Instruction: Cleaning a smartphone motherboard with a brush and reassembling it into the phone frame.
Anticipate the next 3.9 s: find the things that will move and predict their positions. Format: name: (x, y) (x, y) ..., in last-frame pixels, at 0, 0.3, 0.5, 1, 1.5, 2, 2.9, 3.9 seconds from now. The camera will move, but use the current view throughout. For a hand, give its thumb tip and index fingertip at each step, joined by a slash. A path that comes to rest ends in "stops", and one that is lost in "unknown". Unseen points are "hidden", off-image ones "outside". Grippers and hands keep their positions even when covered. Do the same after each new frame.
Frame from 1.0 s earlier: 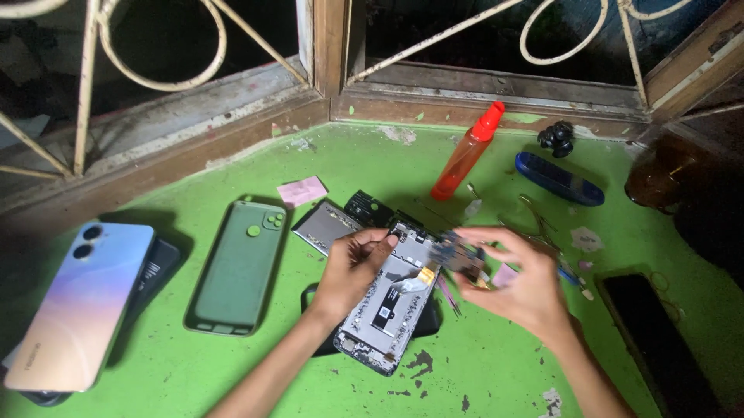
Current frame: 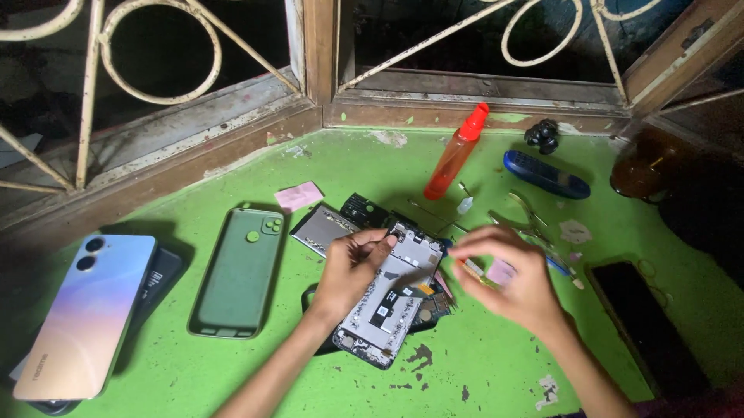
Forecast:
left hand: (395, 241)/(397, 235) (394, 238)/(399, 232) (398, 241)/(400, 233) (406, 247)/(410, 237) (413, 255)/(416, 239) (407, 246)/(414, 237) (409, 253)/(415, 242) (414, 255)/(421, 243)
right hand: (455, 272)/(452, 261) (405, 247)/(410, 241) (405, 246)/(409, 239) (411, 250)/(415, 243) (419, 251)/(422, 246) (418, 254)/(420, 244) (421, 257)/(422, 249) (416, 259)/(414, 244)

